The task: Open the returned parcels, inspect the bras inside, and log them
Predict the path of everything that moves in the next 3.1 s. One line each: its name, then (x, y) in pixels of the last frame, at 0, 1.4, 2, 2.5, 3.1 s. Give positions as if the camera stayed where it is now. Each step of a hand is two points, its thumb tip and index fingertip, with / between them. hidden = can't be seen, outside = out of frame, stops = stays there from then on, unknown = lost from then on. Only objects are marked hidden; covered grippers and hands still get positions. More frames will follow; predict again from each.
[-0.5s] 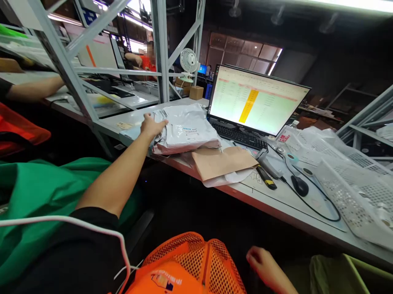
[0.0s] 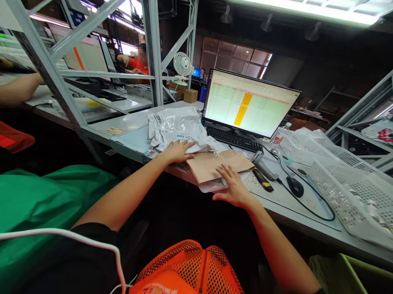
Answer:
beige bra with clear plastic shell: (220, 163) (216, 160) (225, 151) (261, 122) (227, 166)
left hand: (195, 156)/(195, 143) (188, 152)/(195, 149) (195, 150)/(198, 149) (199, 164)/(198, 154) (209, 148)/(210, 155)
right hand: (213, 192)/(215, 170) (195, 180)/(201, 155) (214, 153)/(215, 141) (288, 120)/(284, 109) (254, 161)/(244, 158)

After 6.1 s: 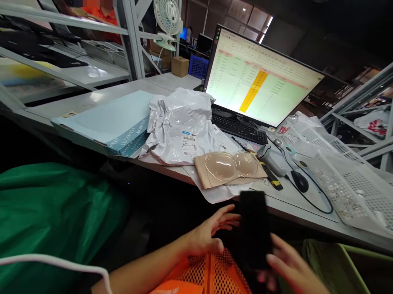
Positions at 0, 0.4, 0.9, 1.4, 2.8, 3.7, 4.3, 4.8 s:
white plastic mailer bag: (181, 127) (181, 127) (181, 127) (181, 127) (181, 127) (186, 118) (189, 121) (200, 104)
black smartphone: (255, 230) (235, 228) (259, 244) (258, 242) (260, 242) (277, 229) (279, 220) (283, 226)
left hand: (225, 248)/(235, 218) (228, 221)/(239, 215) (259, 245)/(266, 234) (259, 238)/(263, 224) (259, 239)/(257, 219) (192, 148)/(182, 139) (198, 144)/(187, 137) (262, 195)/(262, 148)
right hand: (267, 256)/(259, 235) (236, 264)/(229, 213) (257, 287)/(251, 226) (263, 288)/(249, 226) (270, 259)/(256, 236) (297, 283)/(271, 220) (286, 247)/(273, 215) (310, 251)/(274, 210)

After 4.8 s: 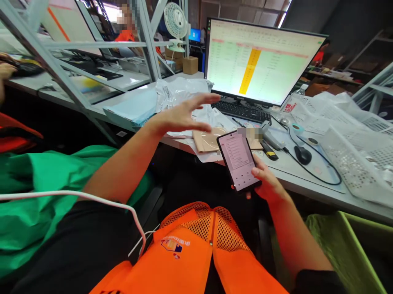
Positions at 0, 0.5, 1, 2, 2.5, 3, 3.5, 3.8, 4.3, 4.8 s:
black smartphone: (239, 160) (259, 87) (261, 79) (269, 68) (271, 67) (258, 103) (245, 175) (240, 175) (242, 159) (234, 157)
left hand: (214, 130)/(222, 102) (245, 106)/(234, 65) (257, 94)/(235, 51) (267, 83)/(243, 27) (267, 83)/(244, 29) (238, 122)/(248, 61) (222, 124)/(220, 125) (211, 116)/(210, 114) (187, 124)/(183, 119) (226, 131)/(228, 130)
right hand: (250, 169)/(239, 154) (310, 33)/(279, 59) (294, 54)/(282, 56) (305, 59)/(292, 44) (306, 58)/(293, 44) (302, 102)/(287, 91) (279, 196)/(250, 173) (265, 188)/(242, 170) (252, 175)/(242, 159) (240, 169)/(236, 155)

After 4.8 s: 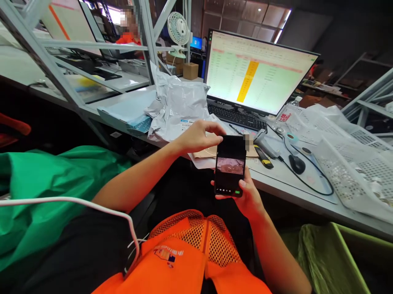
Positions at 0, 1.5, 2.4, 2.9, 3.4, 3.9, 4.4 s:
white plastic mailer bag: (179, 105) (184, 110) stops
black smartphone: (230, 166) (267, 91) (270, 90) (267, 90) (266, 90) (263, 95) (210, 174)
left hand: (223, 139)/(225, 138) (169, 119)/(175, 117) (169, 121)/(174, 118) (170, 121)/(174, 118) (170, 120)/(174, 118) (175, 114)/(176, 112) (188, 145)/(225, 153)
right hand: (236, 178)/(232, 164) (314, 79)/(300, 68) (306, 82)/(297, 69) (302, 83)/(295, 70) (302, 82)/(294, 70) (303, 92)/(300, 78) (228, 190)/(223, 176)

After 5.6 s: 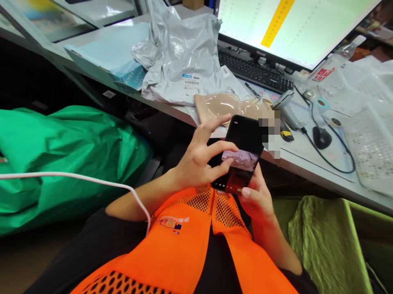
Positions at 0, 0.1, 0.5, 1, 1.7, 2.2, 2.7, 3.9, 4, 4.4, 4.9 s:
white plastic mailer bag: (183, 59) (183, 59) (183, 59) (183, 59) (183, 59) (181, 50) (180, 37) outside stops
beige bra with clear plastic shell: (235, 107) (235, 107) (235, 107) (235, 107) (235, 107) (235, 107) (235, 107) (228, 113) (228, 112) (255, 50) (223, 99)
black smartphone: (240, 155) (241, 156) (242, 156) (241, 155) (264, 137) (260, 107) (255, 96) (265, 107) (266, 108) (294, 97) (287, 102)
left hand: (235, 162)/(238, 149) (236, 165)/(242, 144) (238, 166)/(244, 127) (237, 163)/(239, 147) (196, 82)/(198, 77) (200, 97)/(196, 84) (194, 90)/(194, 83) (234, 110)/(225, 99) (238, 102)/(227, 101) (248, 28)/(231, 38) (218, 96)/(206, 91)
right hand: (240, 188)/(243, 155) (241, 187)/(243, 155) (241, 187)/(243, 156) (242, 187)/(243, 156) (297, 132)/(257, 123) (277, 99)/(257, 105) (266, 88)/(256, 94) (281, 103)/(265, 111) (280, 104)/(265, 111) (320, 94)/(294, 94) (310, 100)/(289, 100)

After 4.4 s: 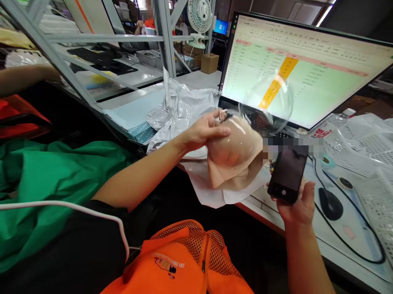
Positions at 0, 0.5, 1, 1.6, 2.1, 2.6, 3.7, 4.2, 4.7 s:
beige bra with clear plastic shell: (241, 147) (221, 159) (219, 161) (210, 179) stops
black smartphone: (288, 172) (283, 173) (244, 152) (242, 143) (242, 83) (236, 95) (229, 169) (237, 167) (237, 165)
left hand: (236, 127)/(226, 122) (216, 156)/(207, 147) (231, 177)/(229, 150) (205, 110)/(215, 85) unknown
right hand: (312, 180)/(289, 167) (304, 180)/(285, 170) (256, 147)/(246, 150) (263, 144)/(241, 136) unknown

